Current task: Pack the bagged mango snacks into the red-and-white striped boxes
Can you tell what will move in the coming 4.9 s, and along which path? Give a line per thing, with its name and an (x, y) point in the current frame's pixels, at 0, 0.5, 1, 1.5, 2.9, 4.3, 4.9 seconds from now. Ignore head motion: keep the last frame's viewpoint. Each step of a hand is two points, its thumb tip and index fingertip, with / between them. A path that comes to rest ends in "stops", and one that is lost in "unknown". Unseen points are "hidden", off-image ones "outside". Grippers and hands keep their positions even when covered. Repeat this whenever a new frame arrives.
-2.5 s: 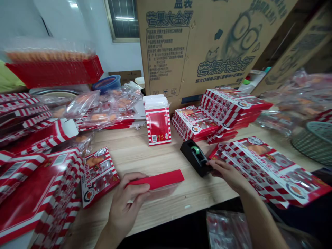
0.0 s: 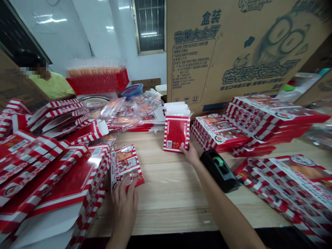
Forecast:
red-and-white striped snack box: (176, 133) (173, 182) (183, 183) (185, 187) (185, 190) (193, 191) (191, 184)
left hand: (133, 189)/(137, 179) (151, 172)/(154, 167) (159, 181)/(164, 173) (159, 178)/(163, 162) (166, 206)/(182, 198) (174, 199)/(183, 200) (179, 196)/(184, 200)
right hand: (180, 143)/(181, 141) (192, 193)/(196, 174) (204, 198)/(198, 191) (210, 198)/(205, 189) (202, 210)/(196, 204) (239, 185)/(238, 191) (216, 199)/(231, 177)

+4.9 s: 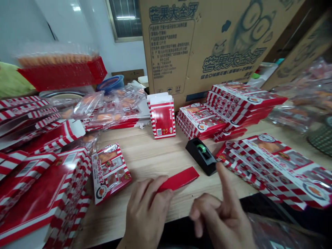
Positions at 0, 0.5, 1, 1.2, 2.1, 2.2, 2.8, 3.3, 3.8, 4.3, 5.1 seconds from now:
red-and-white striped snack box: (175, 181) (171, 172) (113, 166) stops
red-and-white striped snack box: (162, 119) (162, 119) (163, 121) (163, 121) (169, 185) (167, 186) (163, 190) (162, 188) (165, 191) (168, 188) (179, 185)
left hand: (165, 193)/(171, 196) (163, 191)/(167, 170) (114, 188)/(118, 179) (121, 186)/(120, 177) (138, 197)/(148, 190) (139, 191)/(139, 170) (155, 197)/(168, 214) (149, 197)/(160, 192) (152, 204)/(158, 199) (150, 201)/(156, 197) (167, 199)/(171, 198)
right hand: (201, 190)/(214, 163) (179, 176)/(179, 166) unknown

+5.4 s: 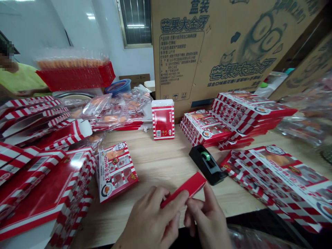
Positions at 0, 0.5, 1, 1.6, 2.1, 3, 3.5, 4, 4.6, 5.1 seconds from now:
red-and-white striped snack box: (185, 190) (124, 165) (115, 161) (112, 163) stops
red-and-white striped snack box: (163, 121) (163, 121) (164, 134) (169, 195) (162, 206) (124, 218) (114, 216) (104, 213) (152, 193) (157, 187)
left hand: (173, 207)/(186, 190) (118, 195)/(127, 178) (112, 186)/(117, 173) (142, 201)/(144, 191) (145, 201)/(161, 204) (154, 219)/(166, 207) unknown
right hand: (184, 191)/(195, 173) (173, 133)/(175, 131) (168, 146)/(168, 145) (191, 200)/(189, 188) (193, 204)/(187, 208) (183, 203)/(179, 203) unknown

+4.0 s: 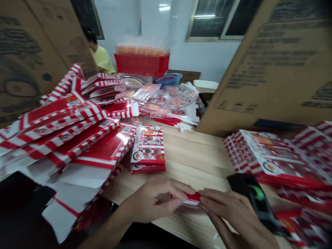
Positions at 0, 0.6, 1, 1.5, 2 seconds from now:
red-and-white striped snack box: (191, 199) (218, 209) (215, 202) (218, 205) (234, 210)
left hand: (181, 203)/(191, 205) (183, 206)/(193, 206) (182, 197)/(191, 199) (185, 196)/(193, 198) (199, 201)/(206, 200)
right hand: (210, 212)/(200, 205) (237, 228)/(232, 219) (233, 240)/(234, 220) (287, 216)/(274, 207) (294, 238)/(280, 239)

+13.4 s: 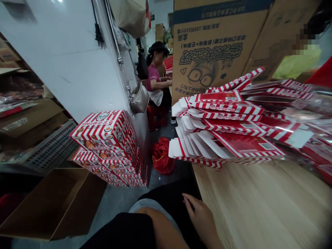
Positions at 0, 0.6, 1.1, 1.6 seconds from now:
flattened red-and-white striped box: (244, 145) (244, 145) (244, 145) (234, 145)
right hand: (188, 198)/(180, 195) (190, 197)/(181, 193) (251, 193)/(236, 187) (260, 181)/(246, 176)

